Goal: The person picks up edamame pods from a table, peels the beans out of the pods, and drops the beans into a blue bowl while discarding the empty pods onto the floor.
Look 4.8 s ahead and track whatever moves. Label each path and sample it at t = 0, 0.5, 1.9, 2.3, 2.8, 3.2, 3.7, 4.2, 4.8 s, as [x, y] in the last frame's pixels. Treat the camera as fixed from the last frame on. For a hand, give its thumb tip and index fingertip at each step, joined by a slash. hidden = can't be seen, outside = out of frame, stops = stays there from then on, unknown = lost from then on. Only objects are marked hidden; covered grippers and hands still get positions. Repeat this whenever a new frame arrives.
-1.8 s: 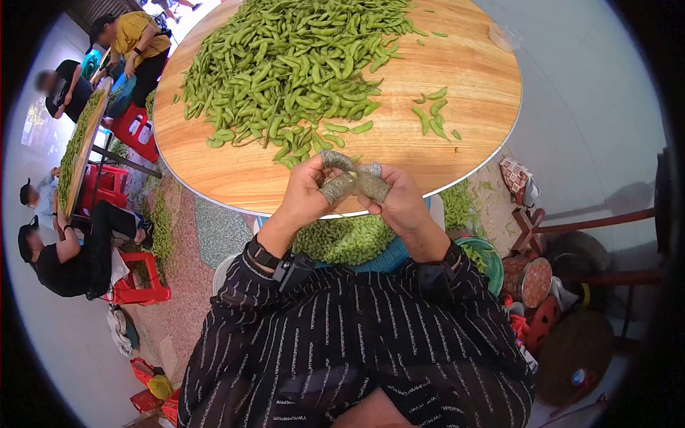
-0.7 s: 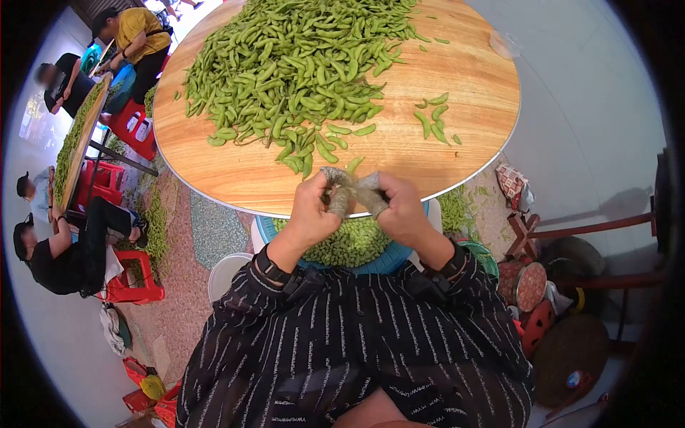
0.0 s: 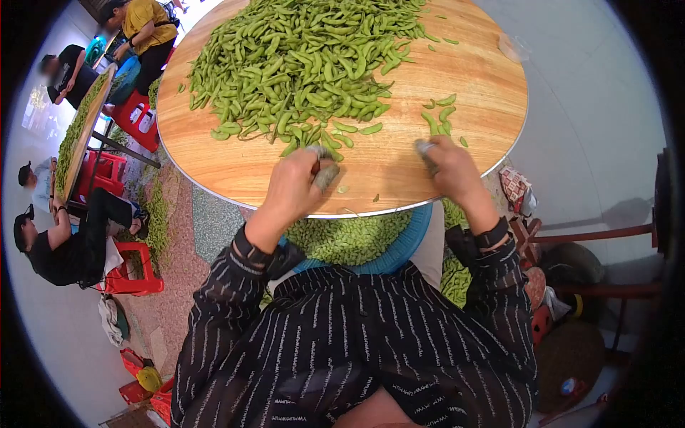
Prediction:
green edamame pod: [381, 164] [451, 147] stops
green edamame pod: [331, 151] [332, 147] [366, 179] [370, 177] [365, 179] [361, 184] [364, 179] [348, 172] [434, 139]
left hand: [338, 172]/[327, 164] [315, 152]/[315, 148] [341, 180]/[353, 200] [361, 193]/[351, 182] [345, 166]/[355, 187] [353, 195]/[355, 190] [346, 186]/[354, 189] [347, 174]/[354, 169] [347, 187]/[345, 175]
right hand: [435, 160]/[426, 150] [390, 191]/[382, 174] [372, 186]/[365, 182] [376, 190]/[373, 188] [370, 187]/[367, 191] [371, 202]/[372, 195] [371, 184]/[370, 187] [366, 191]/[361, 180] [442, 154]/[443, 146]

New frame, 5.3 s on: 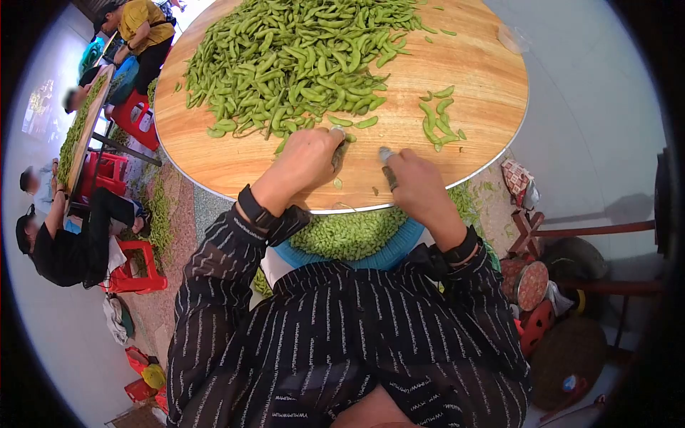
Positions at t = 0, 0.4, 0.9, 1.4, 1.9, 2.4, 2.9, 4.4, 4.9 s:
green edamame pod: [337, 138] [334, 133] [354, 170] [357, 176] [359, 171] [365, 173] [356, 170] [350, 172] [347, 171]
left hand: [344, 153]/[333, 145] [331, 147]/[324, 133] [339, 182]/[346, 167] [346, 186]/[351, 171] [341, 169]/[349, 179] [357, 195]/[348, 184] [353, 195]/[340, 180] [350, 189]/[345, 189] [345, 184]/[347, 186]
right hand: [391, 174]/[385, 160] [388, 178]/[381, 162] [374, 187]/[363, 175] [370, 184]/[367, 184] [366, 181]/[360, 177] [375, 183]/[368, 175] [368, 185]/[362, 180] [352, 191]/[349, 188] [358, 191]/[355, 190]

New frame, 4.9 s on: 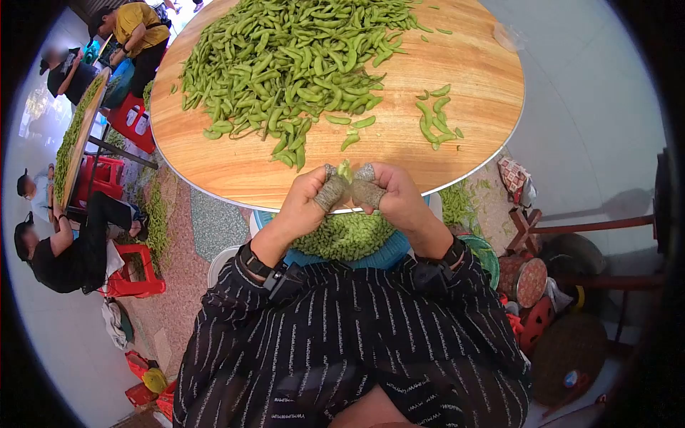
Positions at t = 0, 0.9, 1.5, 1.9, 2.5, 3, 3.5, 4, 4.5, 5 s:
green edamame pod: [345, 171] [330, 182] [344, 192] [404, 115] stops
green edamame pod: [338, 120] [338, 120] [338, 120] [338, 120] [335, 118] [351, 161] [354, 175] [354, 176] stops
left hand: [343, 184]/[345, 186] [327, 184]/[335, 175] [338, 194]/[342, 191] [335, 205]/[343, 194] [333, 124]/[325, 120] [345, 170]/[341, 147] [342, 183]/[346, 180] [341, 191]/[344, 189] [349, 192]/[338, 182] [332, 174]/[349, 198]
right hand: [356, 190]/[353, 190] [353, 196]/[350, 192] [369, 199]/[363, 193] [434, 142]/[435, 130] [393, 152]/[384, 140] [368, 172]/[362, 169] [368, 195]/[356, 185] [371, 195]/[360, 189] [370, 197]/[360, 187] [365, 185]/[358, 182]

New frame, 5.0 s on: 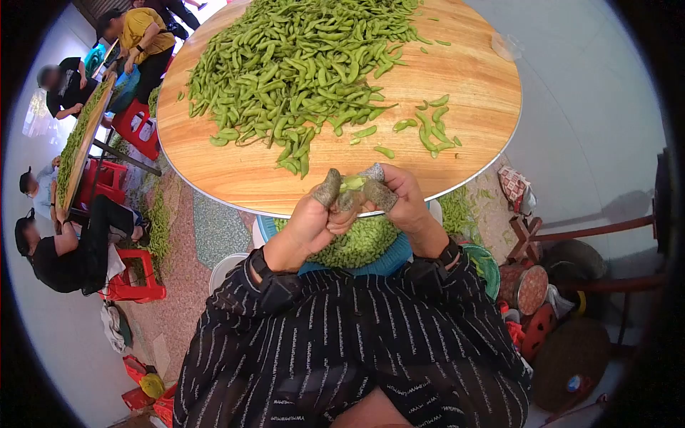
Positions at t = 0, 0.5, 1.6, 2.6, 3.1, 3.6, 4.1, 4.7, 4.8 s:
green edamame pod: [352, 184] [354, 186] [378, 162] [410, 116] stops
green edamame pod: hidden hidden hidden [385, 152] [380, 150] [357, 171] [355, 178] stops
left hand: [336, 179]/[351, 202] [347, 201]/[337, 185] [353, 211]/[357, 205] [351, 188]/[356, 176] [384, 160]/[379, 151] [351, 192]/[352, 172] [346, 195]/[350, 181] [350, 198]/[353, 176] [348, 199]/[354, 175]
right hand: [366, 190]/[360, 187] [369, 186]/[363, 189] [386, 175]/[384, 168] [404, 191]/[391, 178] [422, 179]/[418, 168] [371, 182]/[364, 178] [366, 185]/[361, 194] [368, 196]/[363, 192] [366, 195]/[360, 191]

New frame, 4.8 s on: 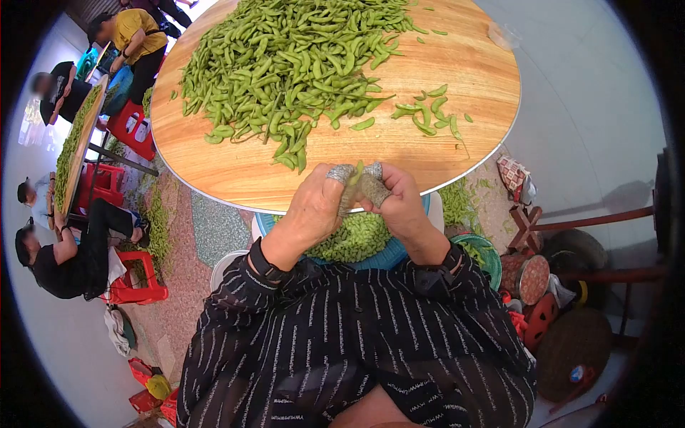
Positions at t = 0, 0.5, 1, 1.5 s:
green edamame pod: [356, 174] [346, 179] [347, 184] [344, 196]
left hand: [347, 194]/[353, 170] [340, 190]/[343, 173] [343, 195]/[343, 185] [339, 197]/[342, 195]
right hand: [366, 190]/[359, 185] [353, 192]/[350, 186] [355, 201]/[355, 192] [357, 206]/[352, 203]

